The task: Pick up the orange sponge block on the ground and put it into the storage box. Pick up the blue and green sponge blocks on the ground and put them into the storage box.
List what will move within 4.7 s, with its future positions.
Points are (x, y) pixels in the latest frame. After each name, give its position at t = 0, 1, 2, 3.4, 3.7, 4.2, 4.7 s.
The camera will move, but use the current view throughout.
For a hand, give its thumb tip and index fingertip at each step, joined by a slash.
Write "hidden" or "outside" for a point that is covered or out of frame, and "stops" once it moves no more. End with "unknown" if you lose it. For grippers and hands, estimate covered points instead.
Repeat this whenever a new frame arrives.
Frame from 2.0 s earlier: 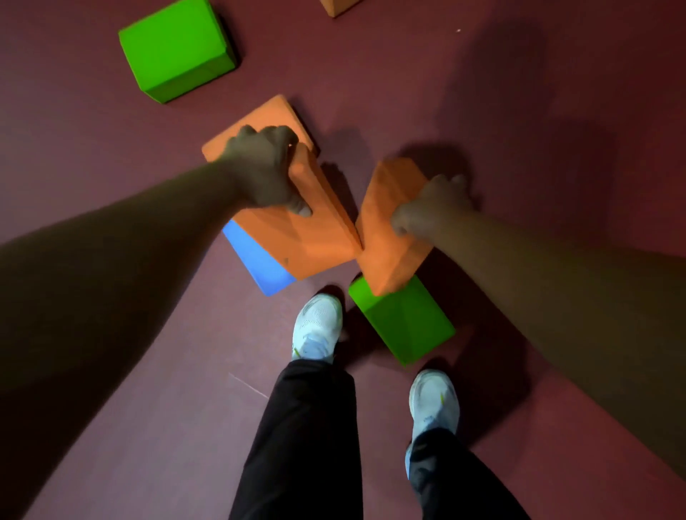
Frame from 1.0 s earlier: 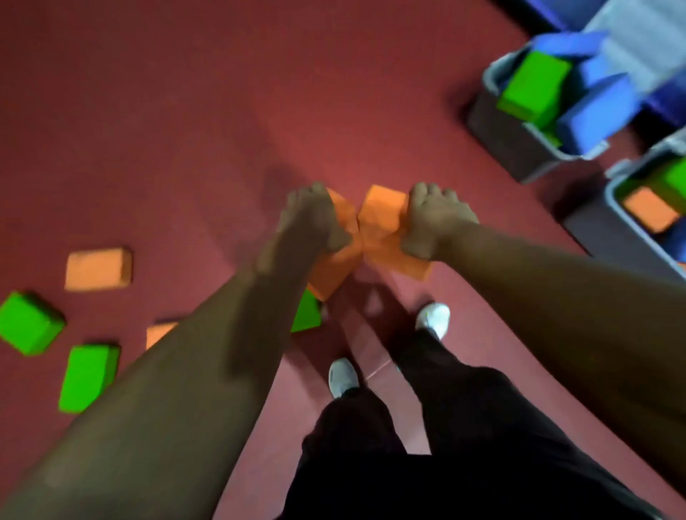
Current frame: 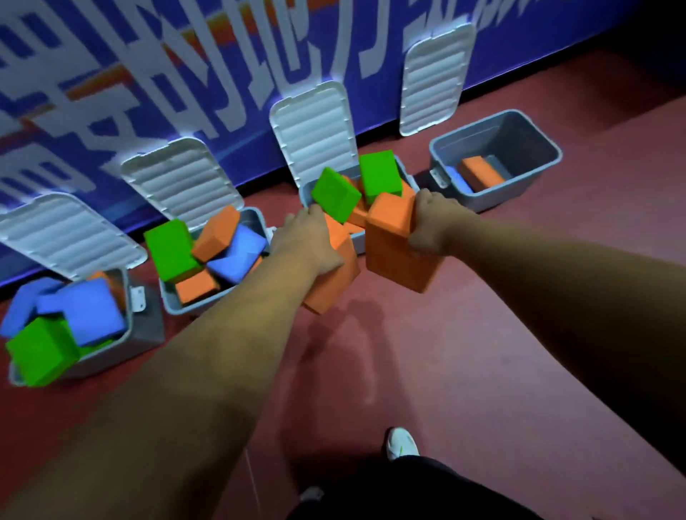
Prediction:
orange sponge block: (333, 268) (425, 102) (489, 129) hidden hidden hidden hidden
orange sponge block: (399, 242) (474, 71) (523, 99) (623, 108) hidden hidden hidden
left hand: (342, 260)/(316, 220) (436, 93)/(421, 73) (477, 126)/(465, 123) outside outside outside unknown
right hand: (410, 241)/(424, 211) (478, 91)/(492, 87) (521, 122)/(529, 118) outside outside outside unknown

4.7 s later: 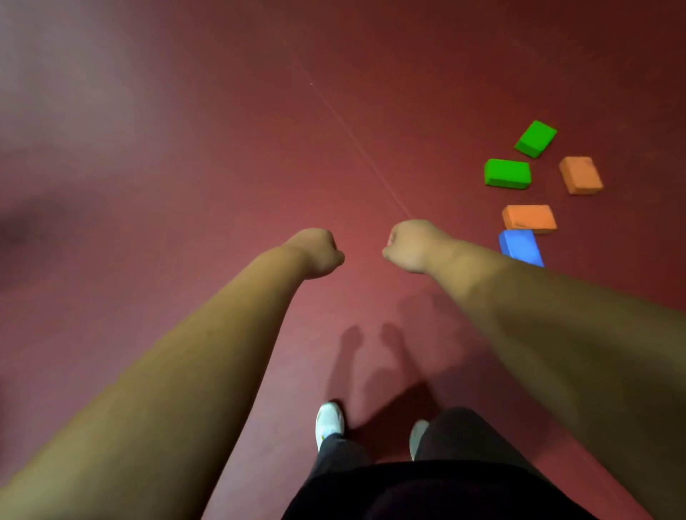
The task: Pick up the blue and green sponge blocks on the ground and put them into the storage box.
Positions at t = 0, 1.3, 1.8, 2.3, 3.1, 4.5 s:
blue sponge block: (521, 249) (521, 249) (521, 249) (525, 252) (533, 252) outside
green sponge block: hidden (577, 282) (577, 282) (586, 293) (580, 296) outside
left hand: (337, 255)/(328, 265) (562, 142)/(553, 146) (571, 188)/(562, 192) (532, 253)/(538, 247) (549, 258)/(547, 243) outside
right hand: (386, 251)/(396, 254) (631, 154)/(630, 163) (617, 211)/(615, 219) (584, 292)/(595, 297) (577, 289)/(598, 297) outside

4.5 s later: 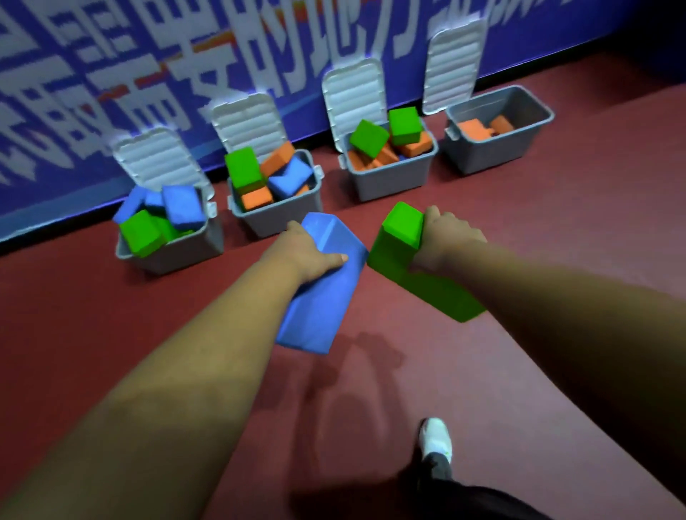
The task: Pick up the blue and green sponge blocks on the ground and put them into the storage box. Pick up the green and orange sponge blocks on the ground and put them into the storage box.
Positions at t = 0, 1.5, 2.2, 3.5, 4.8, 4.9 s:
blue sponge block: (323, 284) (494, 34) (496, 66) (523, 10) hidden hidden
green sponge block: (420, 265) (545, 37) (542, 58) (548, 3) hidden hidden
left hand: (348, 256)/(292, 229) (507, 29)/(481, 28) (504, 60)/(479, 64) outside (659, 239)/(652, 239) (644, 309)/(637, 308)
right hand: (407, 271)/(429, 227) (537, 27)/(557, 22) (537, 49)/(553, 47) outside (628, 278)/(600, 287) (591, 359)/(559, 370)

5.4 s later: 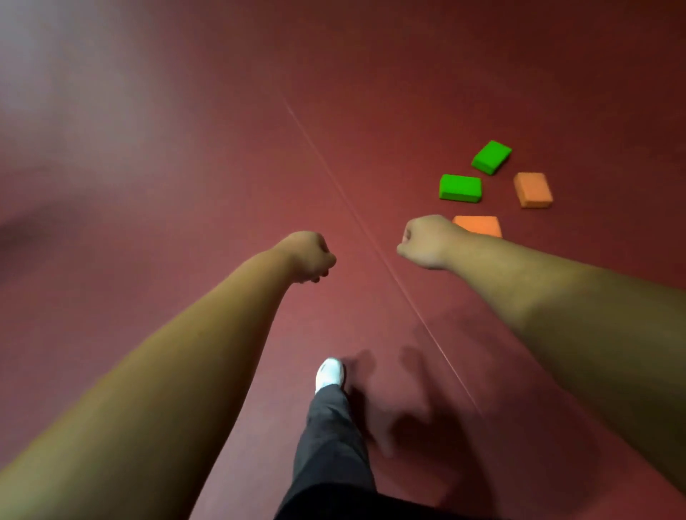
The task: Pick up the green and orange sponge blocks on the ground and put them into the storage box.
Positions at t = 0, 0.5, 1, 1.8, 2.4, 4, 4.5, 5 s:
green sponge block: (460, 188) (460, 188) (460, 188) (460, 188) (460, 188) (530, 95) (616, 65) (663, 166)
orange sponge block: (478, 226) (478, 226) (478, 226) (478, 226) (475, 225) (583, 102) (657, 78) (627, 220)
left hand: (327, 260)/(324, 271) (383, 127)/(377, 137) (456, 108)/(449, 115) (486, 130)/(481, 135) (453, 183)/(448, 177) (530, 81)/(531, 70) (610, 35)/(619, 34) (652, 118)/outside
right hand: (399, 245)/(411, 247) (428, 134)/(437, 143) (507, 121)/(511, 130) (517, 142)/(520, 149) (492, 203)/(491, 203) (590, 85)/(597, 84) (651, 42)/outside (635, 144)/(663, 172)

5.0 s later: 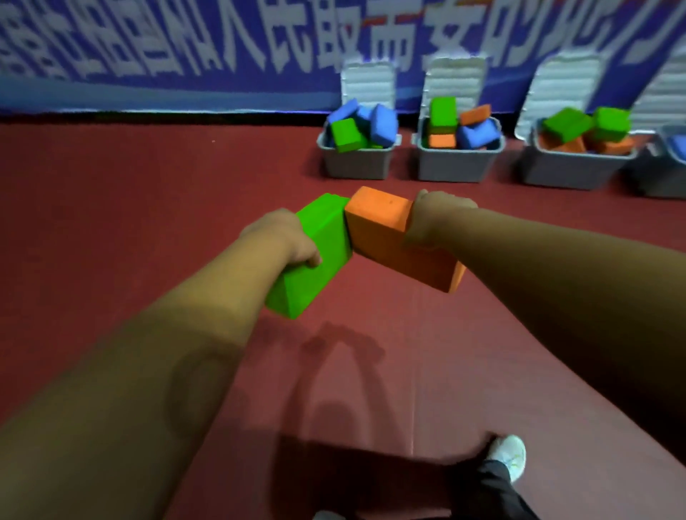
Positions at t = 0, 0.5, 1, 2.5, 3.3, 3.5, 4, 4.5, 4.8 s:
green sponge block: (314, 255) (627, 185) outside outside (684, 136) (679, 146) (663, 145) stops
orange sponge block: (404, 238) outside outside outside outside outside outside stops
left hand: (324, 264)/(286, 241) outside/(639, 143) outside outside outside outside outside outside outside
right hand: (404, 241)/(420, 211) outside outside outside outside outside outside outside outside

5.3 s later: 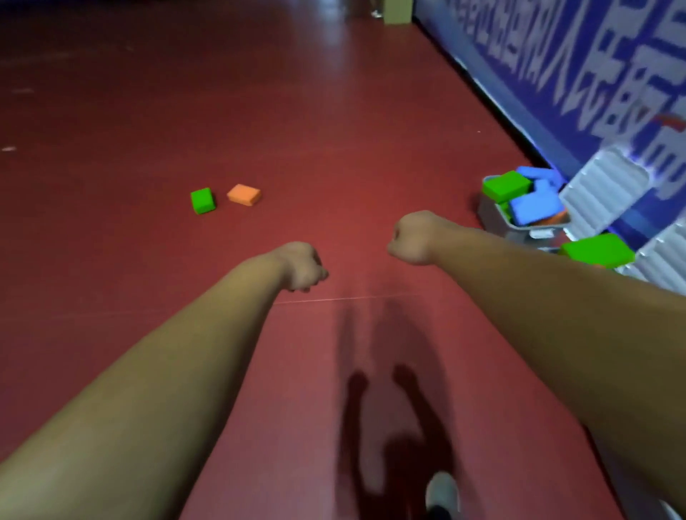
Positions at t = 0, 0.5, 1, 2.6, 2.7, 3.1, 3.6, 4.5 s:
green sponge block: (203, 201) (203, 201) (203, 201) (203, 201) (203, 201) (203, 201) (204, 198) (203, 153)
orange sponge block: (243, 194) (243, 194) (243, 194) (243, 194) (243, 194) (243, 194) (249, 195) (231, 142)
left hand: (325, 274)/(316, 282) (216, 207)/(214, 216) (167, 169)/(167, 176) (201, 186)/(198, 189) (205, 192)/(202, 198) (205, 195)/(197, 210) (206, 193)/(200, 208) (205, 147)/(200, 155)
right hand: (391, 246)/(404, 253) (268, 184)/(279, 189) (207, 137)/(216, 141) unknown

